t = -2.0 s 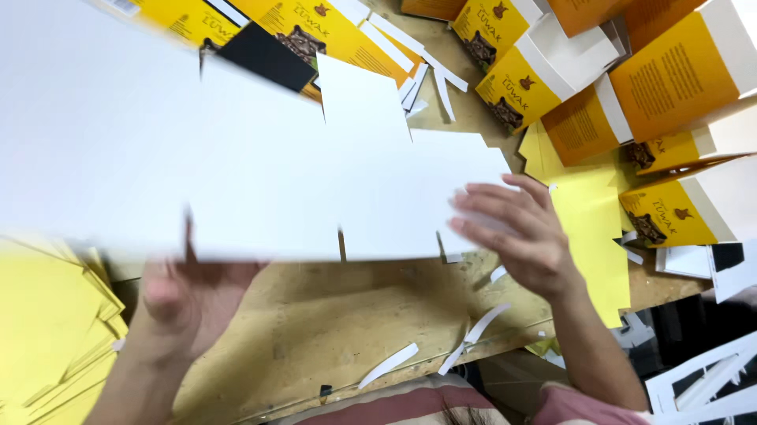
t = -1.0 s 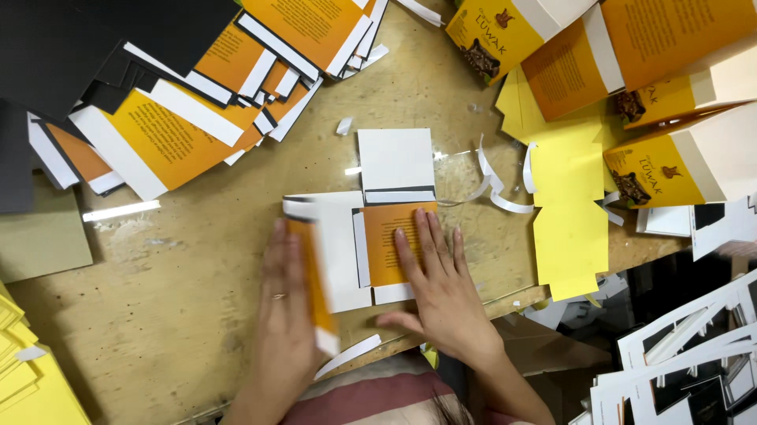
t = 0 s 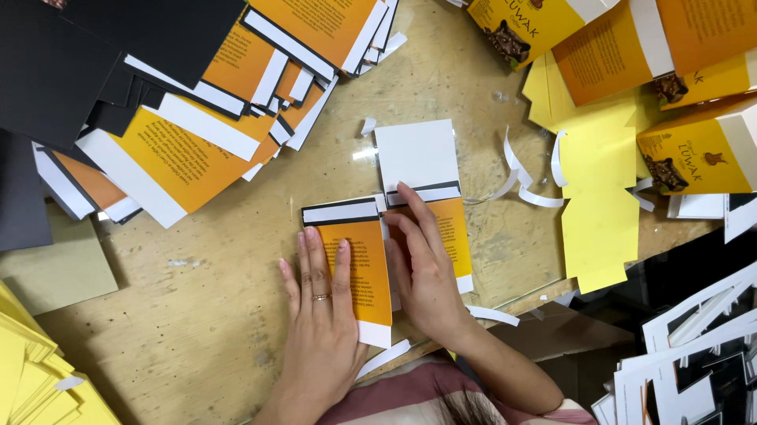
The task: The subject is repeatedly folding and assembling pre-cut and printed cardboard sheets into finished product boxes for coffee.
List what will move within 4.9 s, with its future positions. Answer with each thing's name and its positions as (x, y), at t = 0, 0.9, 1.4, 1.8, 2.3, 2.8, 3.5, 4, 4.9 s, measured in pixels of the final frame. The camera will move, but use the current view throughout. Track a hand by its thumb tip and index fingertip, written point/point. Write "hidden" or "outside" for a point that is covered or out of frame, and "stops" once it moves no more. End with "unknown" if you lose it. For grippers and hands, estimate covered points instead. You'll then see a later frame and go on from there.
yellow Luwak coffee box: (388, 248) (392, 249) (392, 247) (392, 242) (389, 244) (392, 246) (431, 268) (401, 260) (434, 246)
left hand: (364, 310)/(344, 244) (357, 310)/(347, 245) (419, 332)/(363, 242) (427, 317)/(384, 234) (426, 317)/(381, 234) (414, 296)/(326, 232) (386, 321)/(377, 345) (340, 300)/(329, 342) (419, 347)/(417, 340)
right hand: (388, 239)/(384, 215) (487, 344)/(494, 353) (413, 346)/(433, 239) (429, 253)/(395, 209) (431, 308)/(395, 276) (454, 262)/(471, 210) (492, 212)/(489, 176) (472, 228)/(451, 232) (451, 302)/(451, 335)

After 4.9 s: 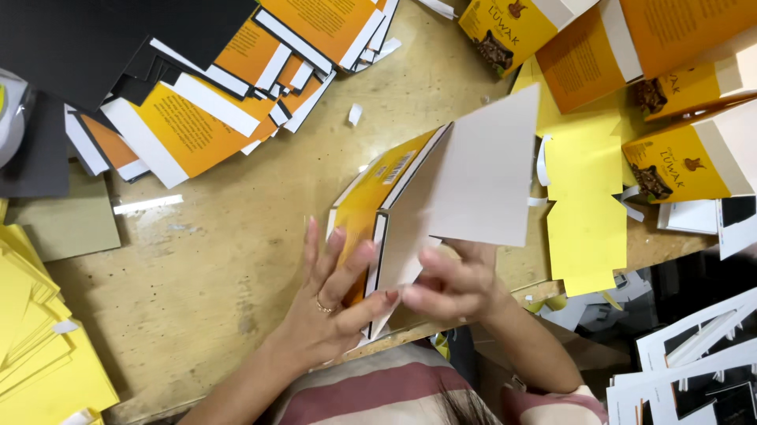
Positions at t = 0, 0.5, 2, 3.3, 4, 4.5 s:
yellow Luwak coffee box: (408, 213) (392, 212) (358, 217) (403, 213) (367, 192) (359, 192)
left hand: (392, 312)/(387, 296) (386, 282)/(387, 277) (376, 303)/(383, 274) (355, 235)/(338, 225) (373, 230)/(373, 231) (362, 223)/(365, 229)
right hand: (423, 268)/(417, 290) (438, 249)/(431, 257) (443, 271)/(438, 262) (383, 311)/(379, 261) (394, 262)/(398, 250) (448, 248)/(455, 242)

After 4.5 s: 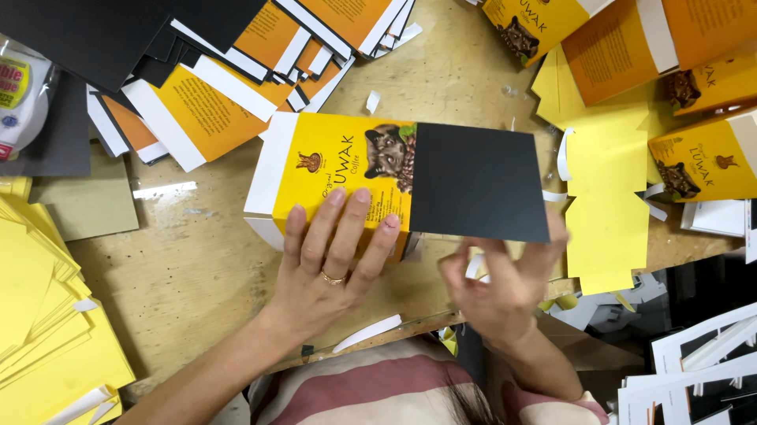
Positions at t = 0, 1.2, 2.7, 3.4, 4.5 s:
yellow Luwak coffee box: (378, 183) (402, 250) (382, 272) (373, 267) (368, 208)
left hand: (379, 215)/(385, 221) (368, 294)/(382, 171) (340, 351)/(336, 280) (341, 329)/(314, 216) (397, 276)/(399, 268)
right hand: (467, 243)/(475, 237) (463, 301)/(501, 336) (446, 341)/(440, 273) (432, 295)/(459, 259) (401, 323)/(406, 308)

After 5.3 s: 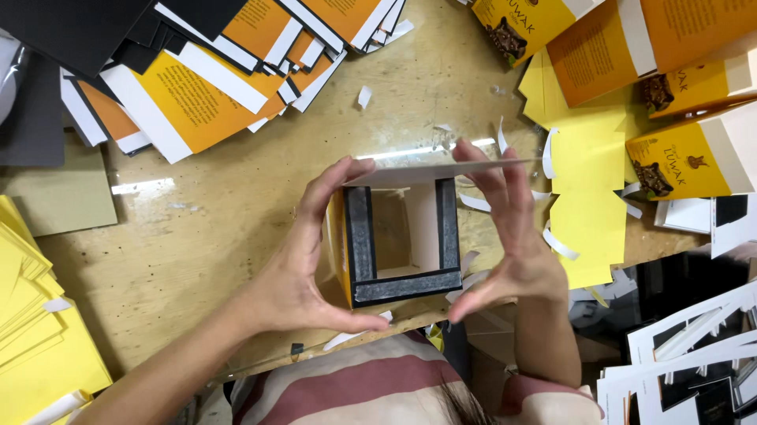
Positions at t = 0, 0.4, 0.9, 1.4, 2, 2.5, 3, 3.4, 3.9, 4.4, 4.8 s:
yellow Luwak coffee box: (396, 236) (397, 250) (390, 246) (390, 244) (382, 244) (394, 246) (393, 234) (394, 278) (377, 291) (544, 165) (647, 127)
left hand: (387, 326)/(347, 166) (379, 316)/(358, 213) (385, 320)/(358, 221) (390, 314)/(359, 219) (366, 316)/(355, 193) (394, 316)/(396, 227) (397, 308)/(397, 281) (329, 230)/(350, 238) (342, 188)/(375, 207) (315, 178)/(337, 146) (321, 198)/(347, 178)
right hand: (458, 327)/(509, 156) (447, 305)/(437, 211) (432, 307)/(423, 222) (407, 299)/(397, 249) (378, 320)/(351, 286) (429, 284)/(429, 225) (409, 312)/(389, 296) (436, 363)/(495, 320) (393, 316)/(422, 352) (620, 203)/(583, 154) (575, 159)/(688, 172)

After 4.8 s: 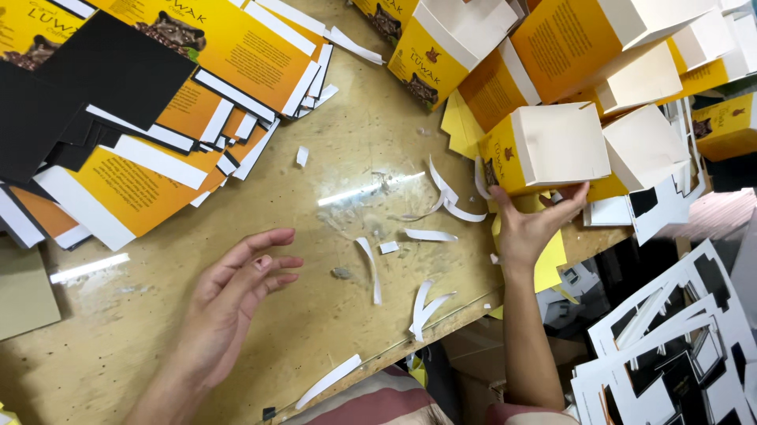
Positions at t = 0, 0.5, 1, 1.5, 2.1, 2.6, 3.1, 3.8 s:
yellow Luwak coffee box: (168, 41) (168, 41) (172, 48) (357, 27) (304, 243) (324, 261) (338, 250) (336, 243)
left hand: (266, 261)/(290, 236) (260, 264)/(281, 238) (224, 267)/(238, 243) (185, 255)/(185, 207) (192, 293)/(197, 267) (256, 327)/(259, 358) (341, 309)/(316, 246) (341, 308)/(310, 245)
right hand: (496, 184)/(588, 182) (476, 196)/(538, 194) (219, 115)/(216, 55) (456, 105)/(462, 90) (506, 314)/(476, 234) (409, 269)/(403, 252) (352, 303)/(372, 227) (348, 245)/(330, 215)

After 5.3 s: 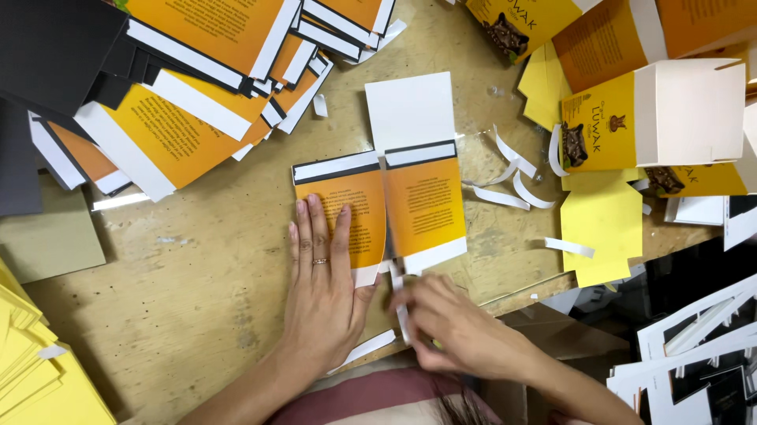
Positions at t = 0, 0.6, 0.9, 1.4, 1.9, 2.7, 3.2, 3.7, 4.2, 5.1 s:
yellow Luwak coffee box: (384, 203) (382, 205) (380, 206) (377, 203) (380, 208) (393, 229) (352, 188) (392, 199) (386, 211) (399, 237)
left hand: (374, 273)/(342, 208) (396, 280)/(352, 210) (419, 272)/(371, 193) (422, 255)/(385, 182) (375, 284)/(315, 219) (341, 273)/(348, 280) (307, 250)/(316, 243) (362, 283)/(366, 287) (379, 306)/(384, 302) (349, 307)/(383, 288)
right hand: (410, 338)/(420, 332) (429, 226)/(426, 172) (424, 227)/(416, 177) (423, 226)/(417, 175) (453, 209)/(459, 179) (485, 180)/(472, 148) (454, 193)/(432, 204) (435, 260)/(434, 281) (443, 244)/(431, 260) (470, 216)/(454, 227)

